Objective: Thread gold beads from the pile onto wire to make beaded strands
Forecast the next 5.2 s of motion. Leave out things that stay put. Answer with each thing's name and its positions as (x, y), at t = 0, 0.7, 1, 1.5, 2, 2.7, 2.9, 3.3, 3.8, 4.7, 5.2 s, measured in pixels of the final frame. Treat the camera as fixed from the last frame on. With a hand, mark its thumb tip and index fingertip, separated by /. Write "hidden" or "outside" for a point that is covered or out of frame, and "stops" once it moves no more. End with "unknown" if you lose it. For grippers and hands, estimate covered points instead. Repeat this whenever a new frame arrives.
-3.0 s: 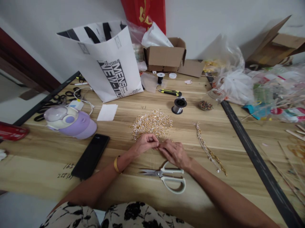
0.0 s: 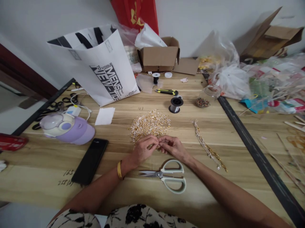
left hand: (158, 144)/(160, 147) (158, 142)/(158, 146) (157, 141)/(157, 144) (159, 142)/(157, 144) (158, 139)/(157, 142) (159, 143)/(157, 143) (160, 143)/(157, 144) (160, 143)/(157, 143) (159, 146)/(158, 145) (158, 140)/(157, 140) (156, 140)/(156, 140)

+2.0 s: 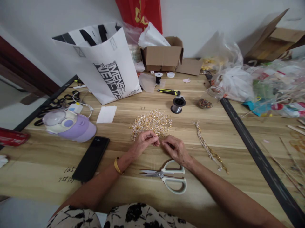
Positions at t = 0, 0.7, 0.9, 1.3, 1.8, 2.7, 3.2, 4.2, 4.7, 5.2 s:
left hand: (160, 138)/(158, 141) (161, 143)/(159, 143) (162, 143)/(159, 143) (162, 143)/(159, 143) (161, 146)/(160, 145) (159, 140)/(159, 140) (158, 139)/(157, 140) (160, 141)/(158, 142) (156, 139)/(157, 140) (157, 139)/(157, 140)
right hand: (163, 144)/(160, 146) (163, 148)/(159, 147) (162, 148)/(158, 147) (162, 148)/(159, 149) (162, 146)/(161, 149) (164, 146)/(154, 142) (162, 146)/(157, 143) (162, 142)/(159, 144) stops

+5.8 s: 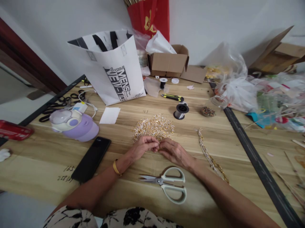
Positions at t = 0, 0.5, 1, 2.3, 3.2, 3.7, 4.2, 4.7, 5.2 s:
right hand: (161, 152)/(156, 150) (162, 151)/(157, 151) (162, 149)/(161, 153) (162, 149)/(161, 151) (163, 148)/(161, 149) (163, 149)/(161, 150) (161, 149)/(161, 149) (161, 146)/(163, 147) (160, 147)/(163, 150)

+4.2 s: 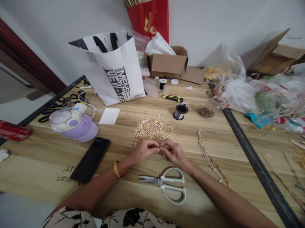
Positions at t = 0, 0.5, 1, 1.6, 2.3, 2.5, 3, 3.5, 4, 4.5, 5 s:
right hand: (160, 149)/(161, 150) (160, 146)/(162, 148) (160, 147)/(162, 150) (161, 145)/(161, 147) (164, 149)/(159, 143) (162, 148)/(157, 147) (163, 148)/(159, 145) (163, 148)/(159, 149) stops

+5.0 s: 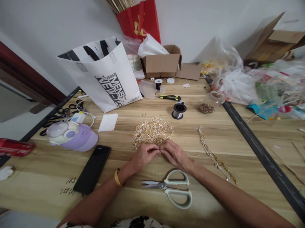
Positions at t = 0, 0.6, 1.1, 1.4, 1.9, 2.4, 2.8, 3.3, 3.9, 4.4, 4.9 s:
left hand: (160, 152)/(160, 155) (160, 148)/(159, 151) (159, 148)/(158, 148) (159, 147)/(156, 148) (162, 150)/(158, 150) stops

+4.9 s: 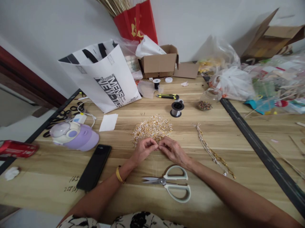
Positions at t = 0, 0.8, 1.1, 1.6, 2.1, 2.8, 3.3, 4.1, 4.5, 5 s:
left hand: (160, 146)/(158, 148) (158, 148)/(161, 147) (157, 148)/(160, 148) (157, 147)/(158, 150) (157, 148)/(158, 150) (158, 146)/(159, 150) (159, 150)/(159, 149) (158, 147)/(158, 149) (157, 147)/(158, 149) (154, 146)/(155, 151)

